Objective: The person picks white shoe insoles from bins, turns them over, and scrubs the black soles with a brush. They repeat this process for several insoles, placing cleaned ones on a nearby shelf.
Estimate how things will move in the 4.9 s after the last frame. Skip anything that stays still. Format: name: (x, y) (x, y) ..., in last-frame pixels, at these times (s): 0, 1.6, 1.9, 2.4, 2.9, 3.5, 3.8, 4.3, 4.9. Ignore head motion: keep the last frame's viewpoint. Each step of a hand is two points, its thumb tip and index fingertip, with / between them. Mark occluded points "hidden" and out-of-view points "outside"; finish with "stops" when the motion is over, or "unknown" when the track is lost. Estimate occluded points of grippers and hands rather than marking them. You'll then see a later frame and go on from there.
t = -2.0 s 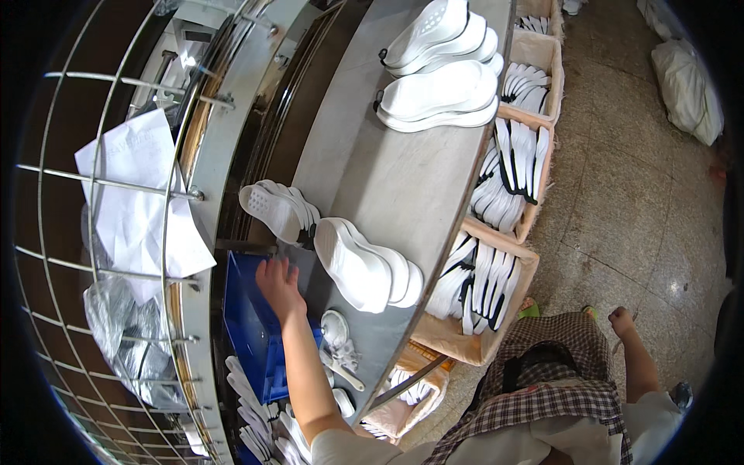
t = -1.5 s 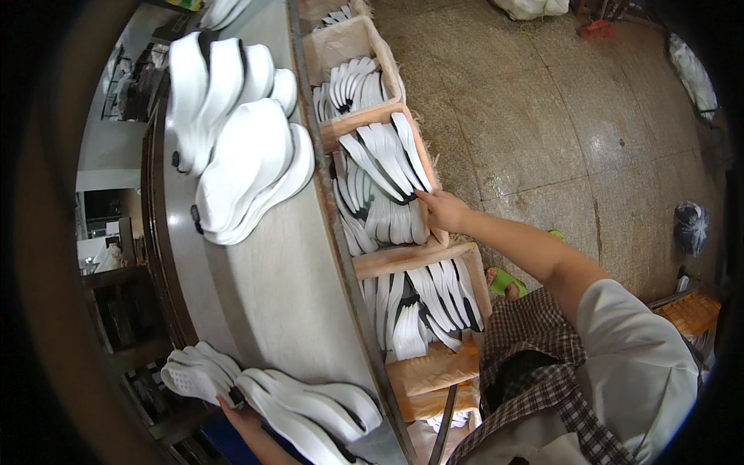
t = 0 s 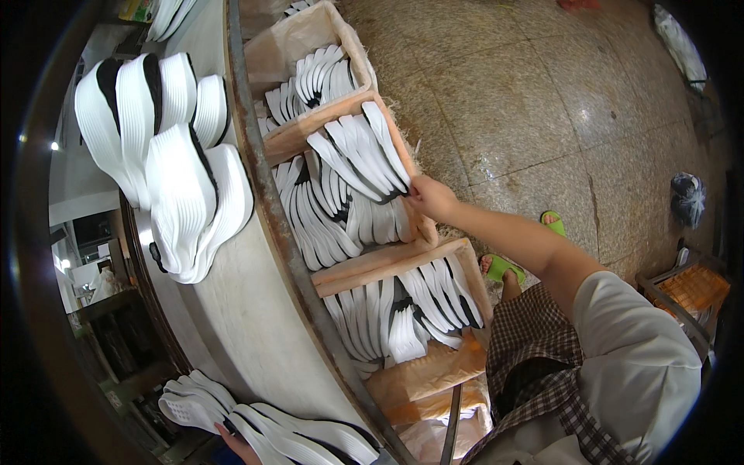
white shoe sole with black tread: (358, 156) (358, 156) (358, 156) (357, 157) (352, 155) hidden hidden outside outside
left hand: (220, 425)/(222, 420) (513, 425)/(485, 432) (439, 305)/(433, 301) (382, 188)/(367, 198) (350, 195)/(349, 208) outside outside outside outside
right hand: (411, 200)/(413, 194) (579, 263)/(577, 261) (577, 258)/(576, 254) (610, 298)/(611, 298) (596, 278)/(595, 275) (629, 273)/(660, 202) (571, 442)/outside outside outside

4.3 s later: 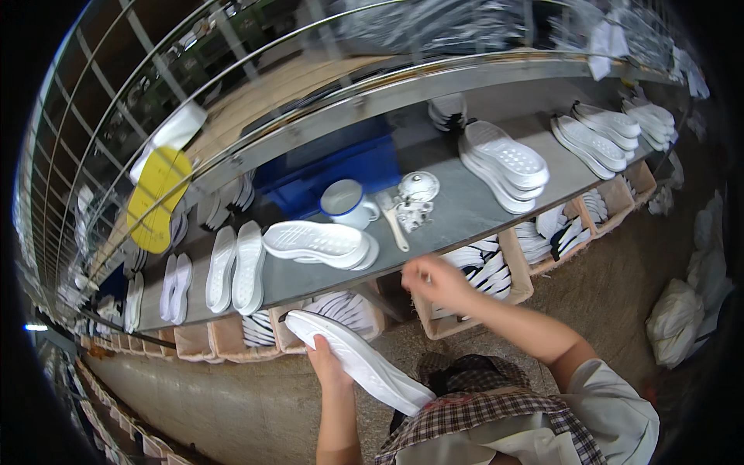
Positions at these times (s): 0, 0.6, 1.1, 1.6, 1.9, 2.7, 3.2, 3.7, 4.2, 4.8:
white shoe sole with black tread: (360, 360) (307, 347) (298, 348) (298, 350) (305, 355) (317, 353) (322, 350) (319, 350) (318, 351) (311, 346)
white scrub brush: (393, 221) (385, 185) (356, 196) (291, 300) (281, 323) (289, 320) (292, 315) (276, 317) (385, 234) (366, 239)
left hand: (319, 332)/(315, 320) (291, 328)/(287, 318) (286, 330)/(285, 322) (289, 326)/(289, 313) (294, 327)/(293, 314) (309, 325)/(303, 311) (316, 326)/(306, 308) (307, 319)/(307, 306) (295, 319)/(305, 313) (296, 329)/(298, 321)
right hand: (408, 290)/(409, 274) (413, 196)/(409, 188) (365, 187)/(370, 183) (344, 302)/(337, 287) (341, 336)/(332, 322) (356, 337)/(349, 326) (364, 332)/(354, 316) (365, 331)/(353, 314) (419, 232)/(420, 246) (397, 206)/(401, 203)

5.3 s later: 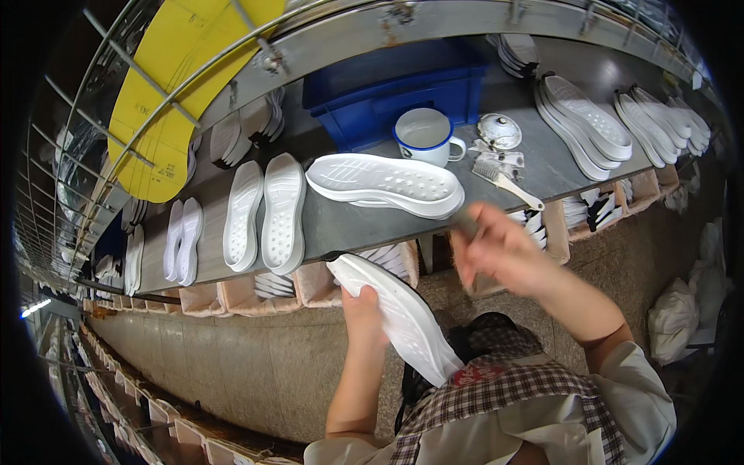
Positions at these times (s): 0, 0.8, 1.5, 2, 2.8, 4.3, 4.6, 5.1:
white shoe sole with black tread: (398, 317) (406, 332) (409, 327) (410, 327) (412, 321) (415, 318) (405, 309) (409, 307)
small dark scraper blade: (465, 223) (429, 320) (427, 308) (428, 302) (435, 295) (444, 238) (463, 221) (491, 196)
left hand: (364, 283)/(361, 262) (379, 300)/(367, 272) (382, 289)/(366, 267) (386, 293)/(368, 265) (387, 281)/(370, 261) (391, 282)/(375, 255) (376, 271)/(369, 252) (377, 267)/(373, 250)
right hand: (475, 226)/(462, 225) (429, 329)/(440, 321) (434, 320)/(443, 313) (435, 315)/(444, 307) (439, 302)/(448, 295) (457, 239)/(459, 234) (491, 149)/(497, 142) (515, 181)/(516, 174)

